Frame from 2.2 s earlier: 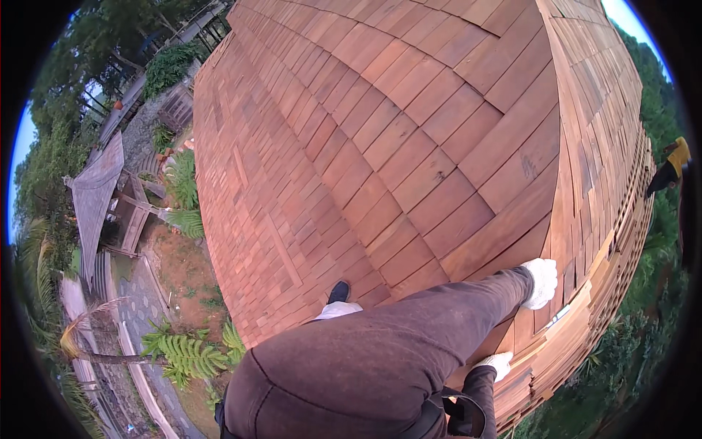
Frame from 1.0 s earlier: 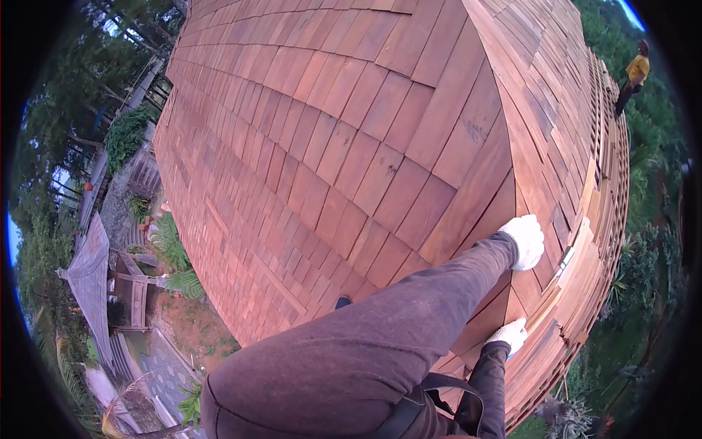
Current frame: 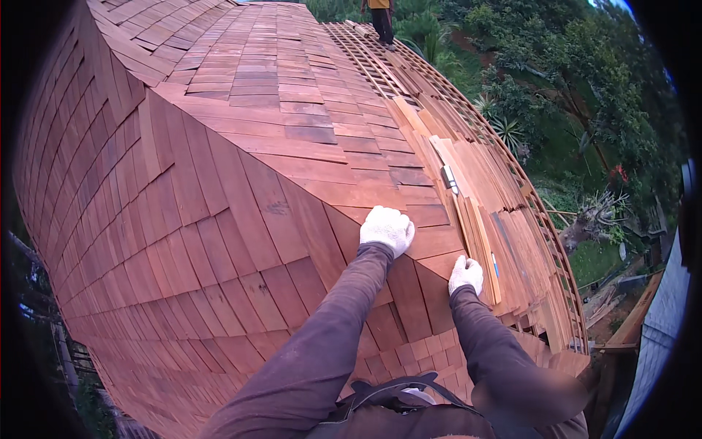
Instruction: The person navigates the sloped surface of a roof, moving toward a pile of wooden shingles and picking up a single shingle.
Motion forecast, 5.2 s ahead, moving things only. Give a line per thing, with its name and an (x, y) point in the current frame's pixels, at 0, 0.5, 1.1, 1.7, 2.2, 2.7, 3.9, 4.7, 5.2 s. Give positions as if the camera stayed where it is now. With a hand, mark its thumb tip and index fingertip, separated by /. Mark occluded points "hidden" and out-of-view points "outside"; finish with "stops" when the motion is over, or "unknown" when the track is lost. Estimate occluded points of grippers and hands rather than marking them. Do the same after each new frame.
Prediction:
left hand: (410, 223)/(400, 228) (410, 223)/(401, 223) (402, 223)/(392, 224) (399, 217)/(387, 216) (398, 210)/(386, 204) (417, 215)/(404, 208) (433, 220)/(420, 215) (400, 213)/(386, 212) (402, 215)/(394, 203)
right hand: (463, 256)/(467, 263) (461, 255)/(462, 264) (449, 259)/(459, 259) (475, 422)/(473, 430) (460, 432)/(457, 435) (492, 398)/(509, 393) outside (455, 435)/(456, 435) (449, 438)/(447, 438)

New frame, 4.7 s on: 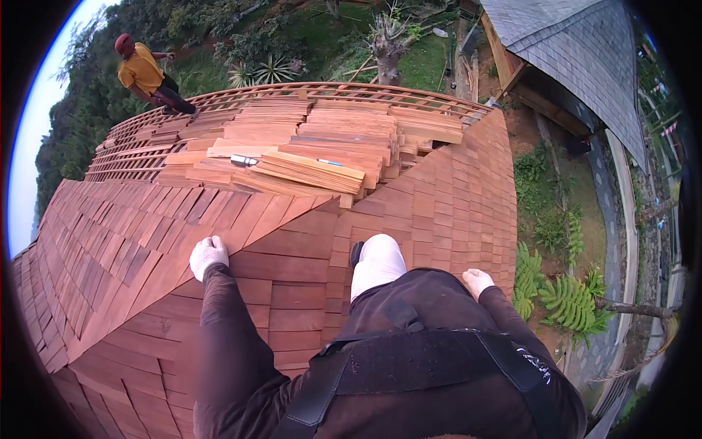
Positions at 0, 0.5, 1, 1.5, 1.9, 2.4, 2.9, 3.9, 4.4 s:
left hand: (213, 236)/(211, 244) (214, 235)/(206, 235) (217, 235)/(213, 241) (215, 235)/(201, 229) (215, 235)/(213, 244) stops

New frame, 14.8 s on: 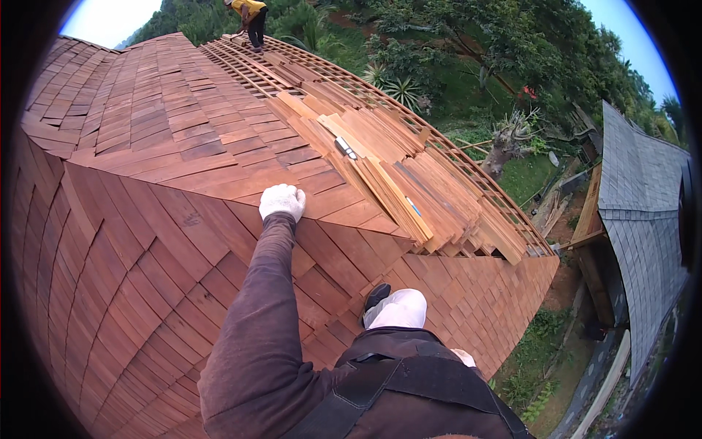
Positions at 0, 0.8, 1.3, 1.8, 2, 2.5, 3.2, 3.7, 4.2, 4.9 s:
left hand: (301, 191)/(291, 194) (304, 189)/(295, 193) (302, 190)/(293, 195) (302, 190)/(293, 194) (302, 189)/(293, 194) (301, 190)/(292, 195) (300, 188)/(289, 193) (291, 187)/(279, 193) (288, 188)/(275, 192) (253, 261)/(220, 256)
right hand: (450, 350)/(451, 350) (452, 348)/(454, 348) (449, 349)/(452, 348) (450, 349)/(452, 349) (450, 349)/(452, 349) (448, 349)/(450, 349) (447, 350)/(451, 350) (445, 358)/(448, 360) (445, 373)/(447, 376) (463, 325)/(465, 323)

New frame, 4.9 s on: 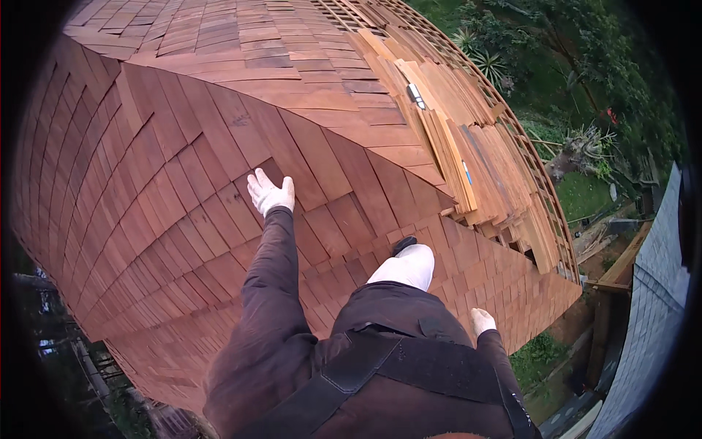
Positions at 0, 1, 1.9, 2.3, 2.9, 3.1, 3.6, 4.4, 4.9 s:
left hand: (291, 178)/(259, 166) (303, 199)/(264, 187) (178, 173)/(159, 175) stops
right hand: (472, 309)/(475, 308) (248, 170)/(236, 147) (243, 163)/(232, 141) (244, 161)/(232, 140) (185, 138)/(179, 129) (185, 139)/(179, 131) (183, 145)/(181, 132) (212, 118)/(209, 101) (217, 116)/(212, 106)

